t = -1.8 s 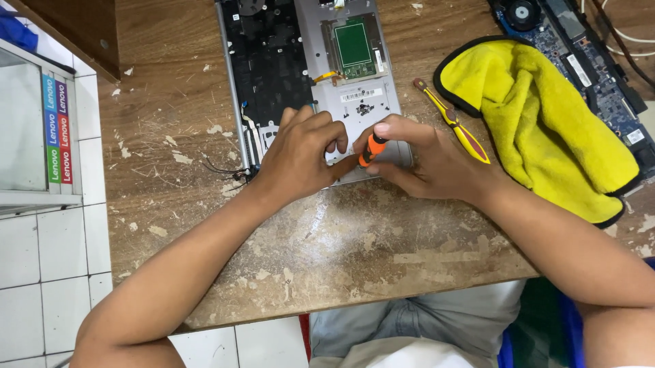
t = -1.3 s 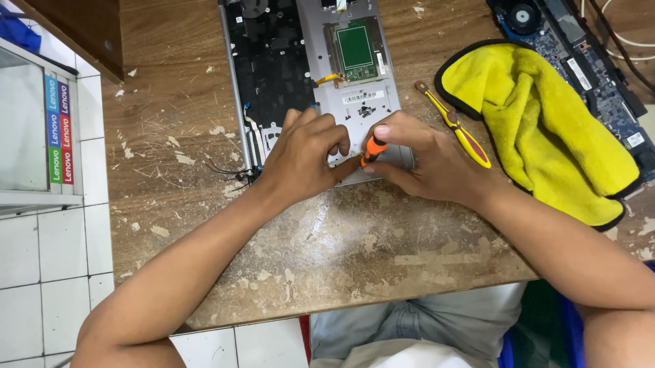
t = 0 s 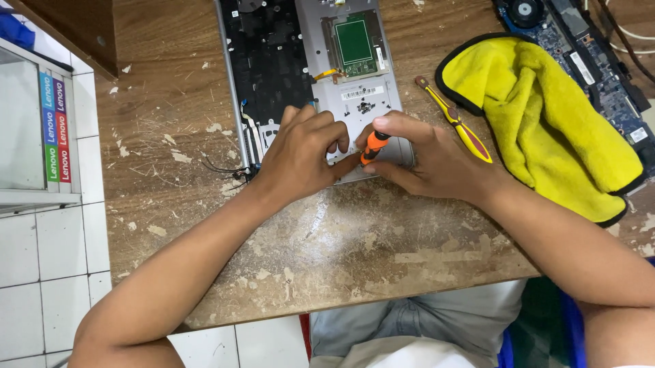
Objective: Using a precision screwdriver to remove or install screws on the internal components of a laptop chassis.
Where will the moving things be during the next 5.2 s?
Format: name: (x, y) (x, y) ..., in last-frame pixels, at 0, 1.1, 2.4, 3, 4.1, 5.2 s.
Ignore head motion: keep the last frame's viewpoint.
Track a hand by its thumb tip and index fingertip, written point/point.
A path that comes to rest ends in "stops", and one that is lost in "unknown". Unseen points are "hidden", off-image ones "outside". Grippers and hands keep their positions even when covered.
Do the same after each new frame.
orange and black precision screwdriver: (374, 144) (375, 141) (377, 147) (378, 151) (411, 87) (410, 88)
left hand: (357, 158)/(339, 154) (357, 159)/(338, 154) (357, 156)/(339, 154) (358, 157)/(340, 153) (366, 155)/(361, 146) (358, 148)/(356, 144)
right hand: (365, 168)/(372, 117) (378, 153)/(376, 113) (382, 159)/(368, 120) (374, 167)/(368, 129) (398, 100)/(435, 39) (396, 100)/(435, 39)

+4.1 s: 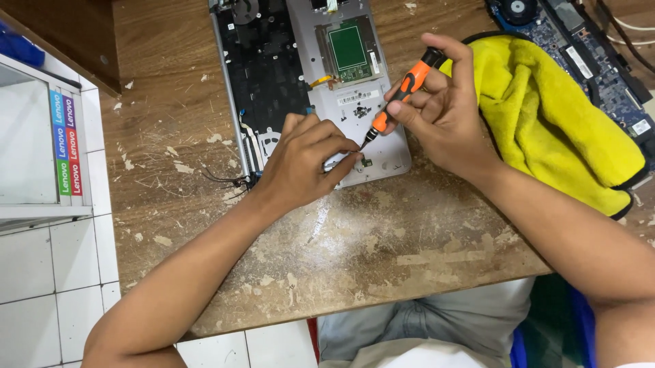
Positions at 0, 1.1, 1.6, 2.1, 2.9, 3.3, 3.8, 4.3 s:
left hand: (362, 160)/(357, 151) (355, 153)/(352, 149) (338, 140)/(336, 138) (335, 145)/(334, 141) (337, 149)/(330, 142) (338, 152)/(329, 144) (337, 150)/(330, 143) (336, 152)/(329, 148)
right hand: (390, 105)/(423, 43) (389, 105)/(423, 43) (388, 108)/(422, 45) (387, 111)/(417, 50) (385, 114)/(415, 53) stops

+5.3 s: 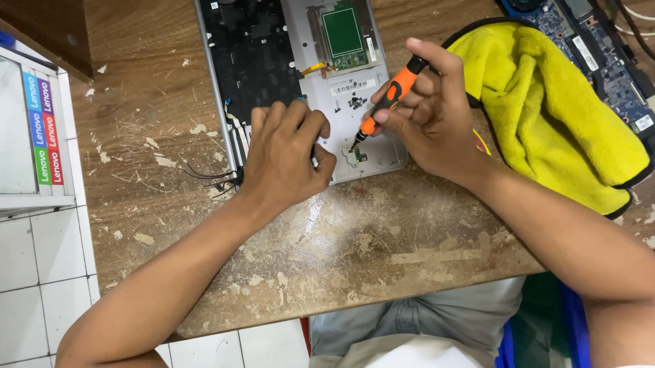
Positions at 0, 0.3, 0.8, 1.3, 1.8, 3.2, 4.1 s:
orange and black precision screwdriver: (391, 97) (387, 106) (385, 110) (379, 124) (376, 127) (360, 135) (359, 142)
left hand: (319, 148)/(318, 137) (333, 159)/(324, 132) (340, 173)/(334, 143) (342, 173)/(334, 146) (336, 170)/(329, 148) (351, 150)/(352, 99) (328, 149)/(328, 170)
right hand: (379, 117)/(411, 48) (376, 128)/(404, 67) (376, 130)/(402, 74) (373, 144)/(389, 94) (373, 144)/(389, 97) (356, 151)/(347, 111) (359, 158)/(352, 120)

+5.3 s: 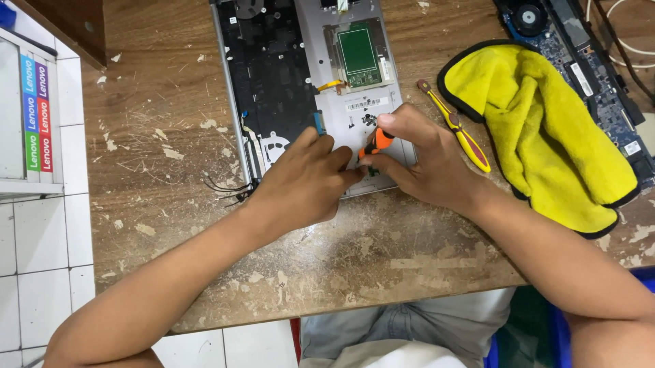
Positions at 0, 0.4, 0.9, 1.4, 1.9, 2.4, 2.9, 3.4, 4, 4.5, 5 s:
left hand: (334, 180)/(355, 178) (333, 181)/(353, 179) (337, 178)/(352, 180) (335, 179)/(350, 180) (337, 179)/(354, 179) (339, 174)/(350, 179) (342, 172)/(349, 182) (327, 178)/(356, 181) (337, 207)/(364, 171) (345, 207)/(364, 172) (346, 208)/(362, 172)

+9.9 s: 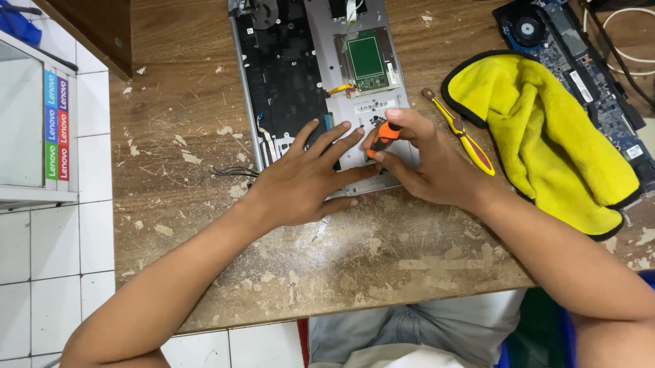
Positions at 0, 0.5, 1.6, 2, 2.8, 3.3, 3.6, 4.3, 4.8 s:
orange and black precision screwdriver: (383, 138) (383, 138) (386, 135) (383, 142) (379, 145) (385, 137) (389, 134) (378, 148) (376, 153)
right hand: (379, 157)/(390, 117) (380, 157)/(390, 116) (378, 155)/(395, 113) (379, 159)/(390, 124) (384, 156)/(382, 126) (389, 150)/(389, 116) (381, 150)/(395, 110) (384, 159)/(377, 136) (382, 162)/(373, 144)

